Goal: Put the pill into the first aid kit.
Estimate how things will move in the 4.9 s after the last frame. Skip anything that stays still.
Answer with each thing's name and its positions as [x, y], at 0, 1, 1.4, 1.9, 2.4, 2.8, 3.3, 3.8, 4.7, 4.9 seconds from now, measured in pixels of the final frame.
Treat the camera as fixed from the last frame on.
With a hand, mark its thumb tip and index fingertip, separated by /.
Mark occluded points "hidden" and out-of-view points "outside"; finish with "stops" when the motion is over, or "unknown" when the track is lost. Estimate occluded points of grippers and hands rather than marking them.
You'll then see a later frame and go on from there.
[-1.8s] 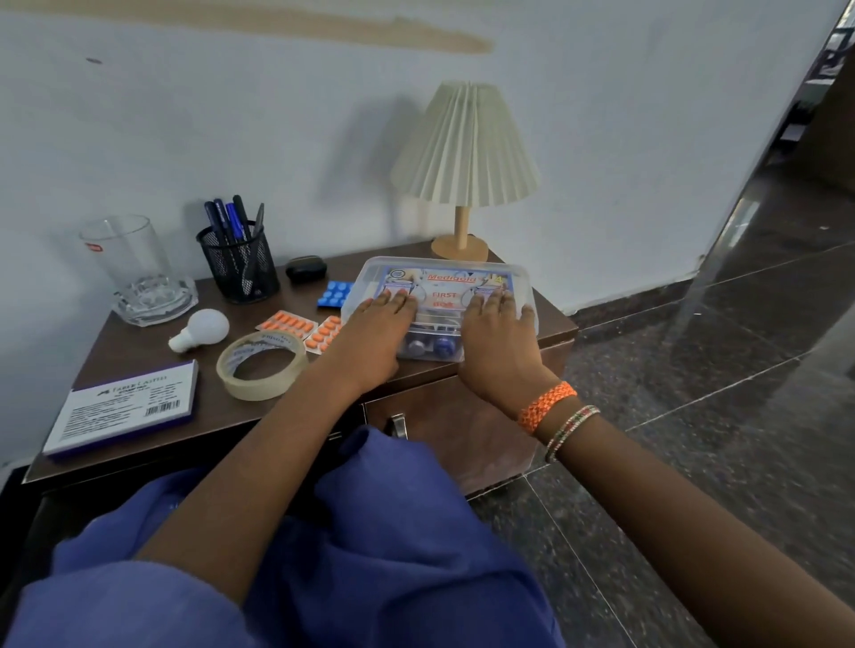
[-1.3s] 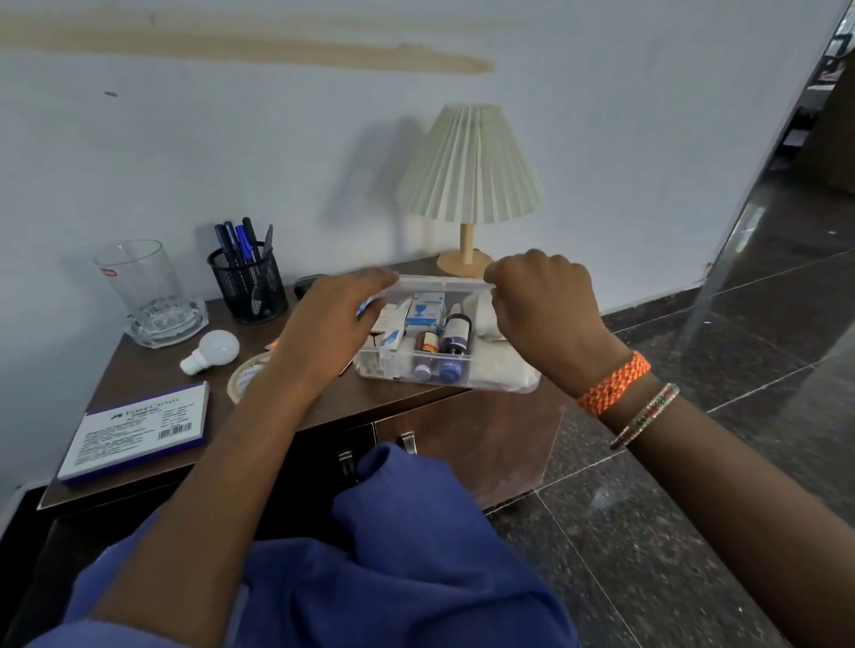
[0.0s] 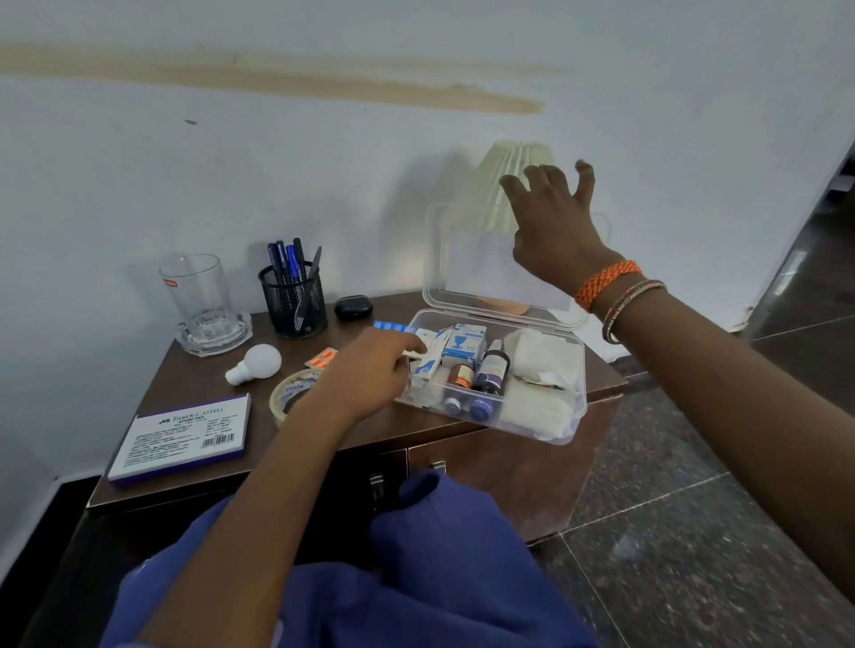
blue pill blister pack: [390, 327] [379, 333] [350, 275] [437, 311] [542, 372] [535, 397] [516, 381] stops
orange pill blister pack: [322, 358] [322, 358] [322, 358] [322, 358] [322, 358] [322, 358] [326, 360] [331, 361] [330, 294] [332, 293]
left hand: [399, 356]/[425, 346] [289, 326]/[313, 312] [342, 306]/[345, 309] [418, 309]/[424, 307] [480, 350]/[495, 344] [476, 355]/[498, 353] [367, 345]/[392, 326] [263, 327]/[283, 306] [322, 310]/[322, 304] [322, 300]/[326, 295]
right hand: [535, 231]/[515, 181] [375, 337]/[366, 311] [375, 274]/[381, 265] [443, 287]/[449, 263] [537, 347]/[547, 339] [540, 360]/[544, 367] [463, 298]/[463, 307] [342, 362]/[319, 337] [326, 289]/[324, 278] [345, 273]/[338, 280]

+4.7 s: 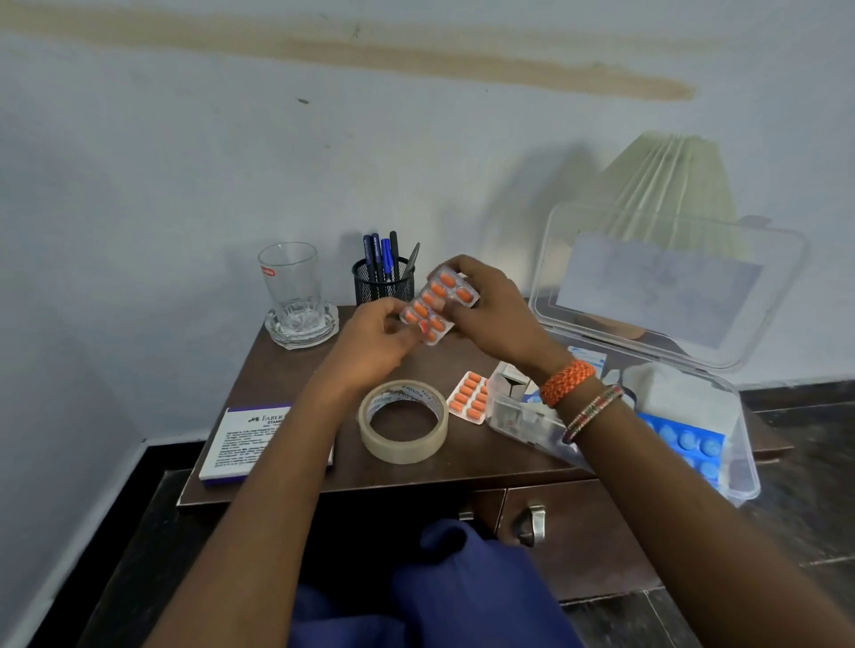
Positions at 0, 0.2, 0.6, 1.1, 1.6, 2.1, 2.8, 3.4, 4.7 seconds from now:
orange pill blister pack: [440, 303] [447, 304] [518, 345] [715, 442] [706, 461] [716, 478] stops
orange pill blister pack: [470, 397] [470, 397] [470, 397] [470, 397] [470, 397] [469, 400] [467, 404] [469, 328] [671, 409]
left hand: [428, 320]/[426, 312] [433, 310]/[435, 303] [484, 327]/[490, 319] [607, 430]/[626, 409] [598, 426]/[626, 419] [565, 400]/[594, 394] [423, 347]/[451, 339] [426, 339]/[441, 326] [596, 381]/[613, 368]
right hand: [433, 296]/[432, 283] [461, 281]/[450, 288] [522, 332]/[518, 321] [707, 415]/[698, 412] [719, 425]/[697, 416] [687, 392]/[666, 391] [469, 416]/[473, 377] [458, 327]/[469, 317] [639, 384]/[639, 385]

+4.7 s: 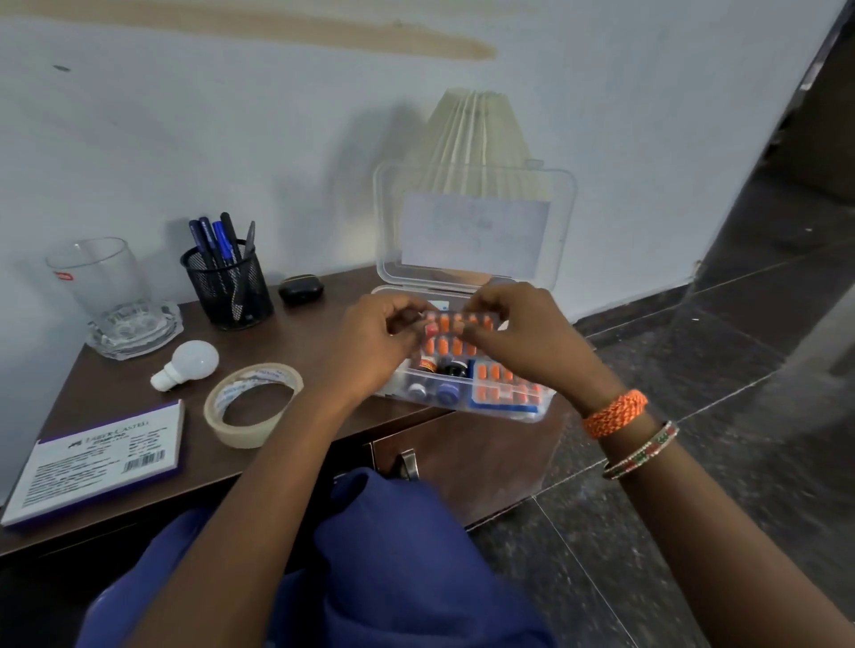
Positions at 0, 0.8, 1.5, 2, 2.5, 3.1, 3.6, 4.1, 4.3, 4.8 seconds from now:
clear plastic first aid box: [461, 361] [461, 361] [461, 355] [445, 351] [453, 343] [476, 336] [476, 337] [473, 330] [474, 326] [474, 315]
orange pill blister pack: [456, 334] [549, 346] stops
left hand: [428, 326]/[440, 312] [411, 350]/[440, 352] [399, 320]/[419, 319] [418, 317]/[404, 277] [392, 383]/[407, 358] [436, 357]/[444, 339] [419, 365]/[432, 343] [417, 355]/[419, 320] [408, 375]/[408, 351] [418, 374]/[424, 355]
right hand: [459, 321]/[460, 322] [519, 339]/[506, 330] [497, 162]/[487, 167] [463, 305]/[459, 304] [458, 384]/[451, 373] [555, 357]/[538, 329] [549, 370]/[543, 330] [548, 360]/[542, 321] [548, 355]/[542, 317] [559, 336]/[545, 297]

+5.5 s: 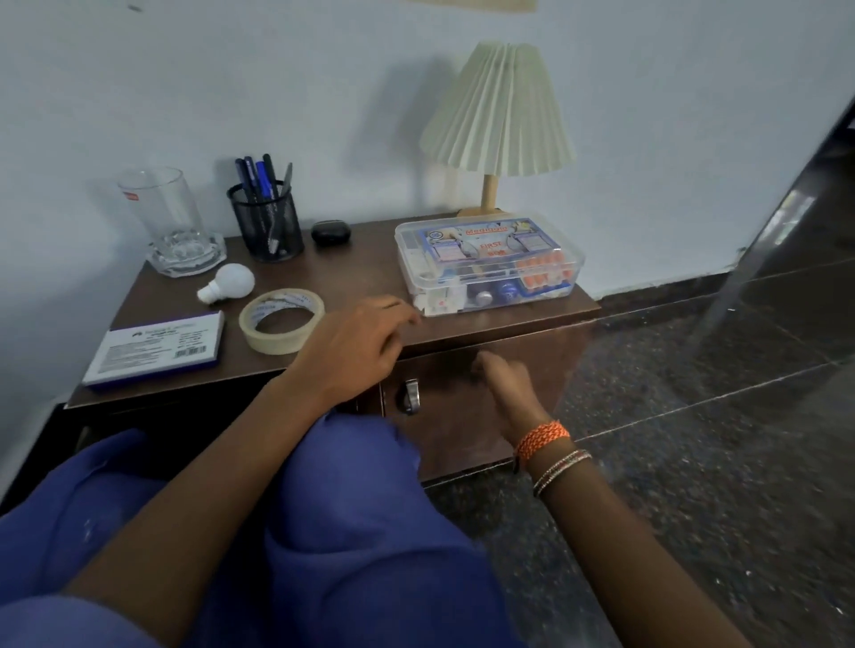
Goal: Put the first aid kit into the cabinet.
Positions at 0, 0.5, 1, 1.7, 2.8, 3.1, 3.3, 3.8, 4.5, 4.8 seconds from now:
brown wooden cabinet door: [474, 404] [489, 400] [495, 403] [503, 433] [534, 471] [594, 499] [625, 509] [657, 491] [663, 499] [657, 476]
left hand: [395, 327]/[418, 316] [316, 325]/[336, 320] [441, 344]/[442, 323] [459, 408]/[437, 408] [493, 425]/[515, 378] [546, 432]/[573, 371] [573, 459]/[609, 403] [575, 457]/[598, 396] [561, 398]/[587, 376] [502, 386]/[509, 391]
right hand: [469, 352]/[465, 372] [430, 372]/[422, 384] [435, 390]/[417, 404] [472, 420]/[455, 442] [521, 413]/[561, 373] [589, 430]/[589, 378] [630, 420]/[624, 397] [674, 417]/[653, 397] [651, 377]/[632, 348] [522, 352]/[513, 351]

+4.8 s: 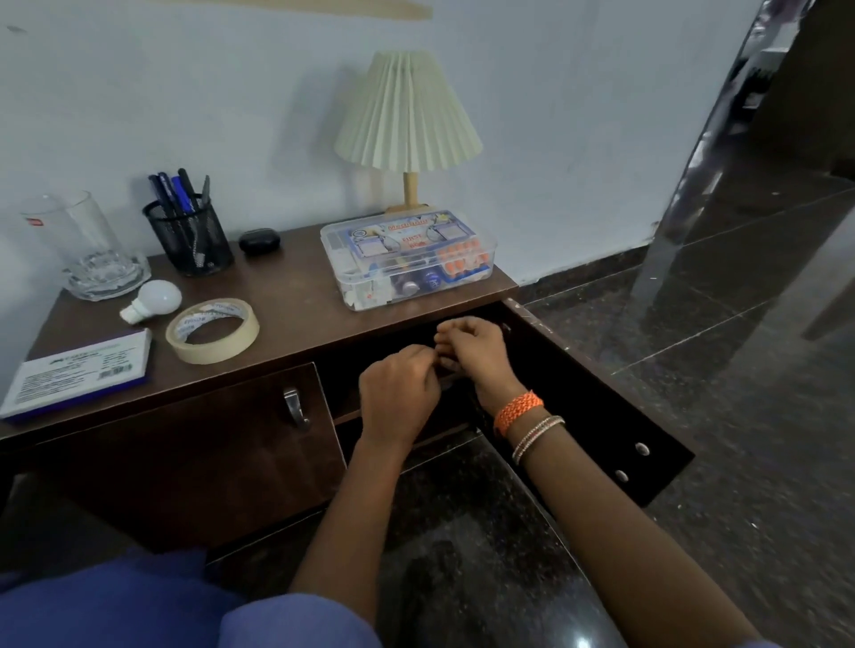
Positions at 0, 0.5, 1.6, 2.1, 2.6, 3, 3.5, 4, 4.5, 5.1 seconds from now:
clear plastic first aid box: [407, 255] [407, 255] [407, 255] [407, 255] [407, 255] [407, 255] [407, 255] [407, 255] [409, 252] [396, 272]
brown wooden cabinet door: [194, 461] [194, 461] [212, 524] [213, 570] outside outside [27, 564] stops
left hand: [426, 364]/[435, 368] [276, 434]/[291, 434] [251, 442]/[127, 481] [201, 548]/[80, 528] outside outside [31, 394]/[28, 359] [345, 311]/[295, 282] [334, 268]/[351, 278] [335, 294]/[349, 305]
right hand: [445, 332]/[436, 332] [345, 363]/[329, 365] [304, 458]/[308, 489] [173, 516]/[55, 528] outside outside [79, 359]/[67, 278] [440, 233]/[489, 215] [479, 230]/[476, 240] [479, 251]/[469, 267]

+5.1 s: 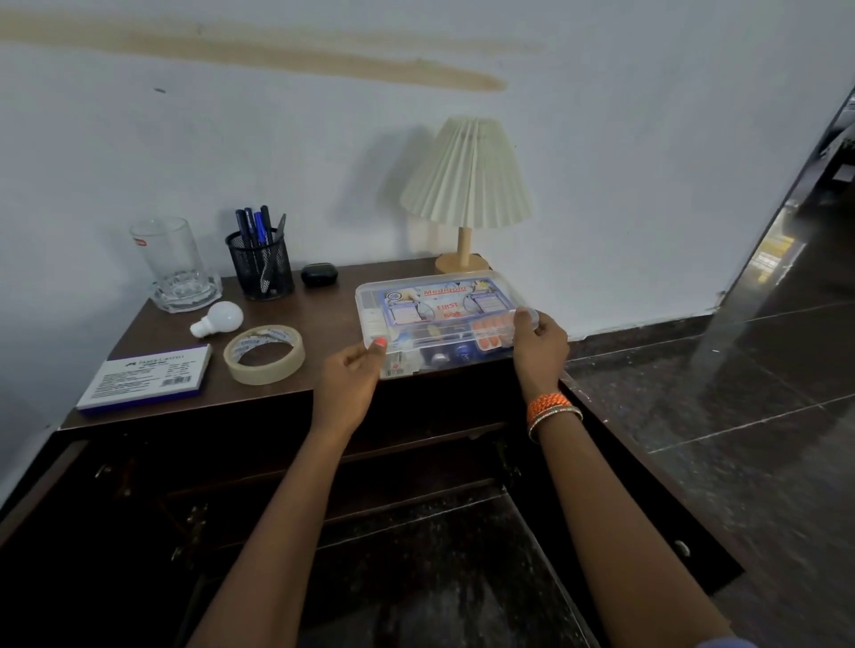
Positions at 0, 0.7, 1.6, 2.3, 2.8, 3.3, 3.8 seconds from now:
clear plastic first aid box: [441, 322] [400, 365] [436, 471] [432, 427] [437, 411] [441, 401] [441, 399]
left hand: [380, 337]/[391, 348] [311, 376]/[325, 387] [387, 484]/[376, 466] [375, 468]/[361, 447] [390, 465]/[373, 432] [407, 477]/[397, 421] [405, 460]/[387, 412]
right hand: [526, 310]/[514, 325] [504, 360]/[504, 338] [470, 493]/[467, 474] [448, 433]/[451, 435] [455, 412]/[487, 429] [454, 424]/[430, 395] [452, 425]/[431, 391]

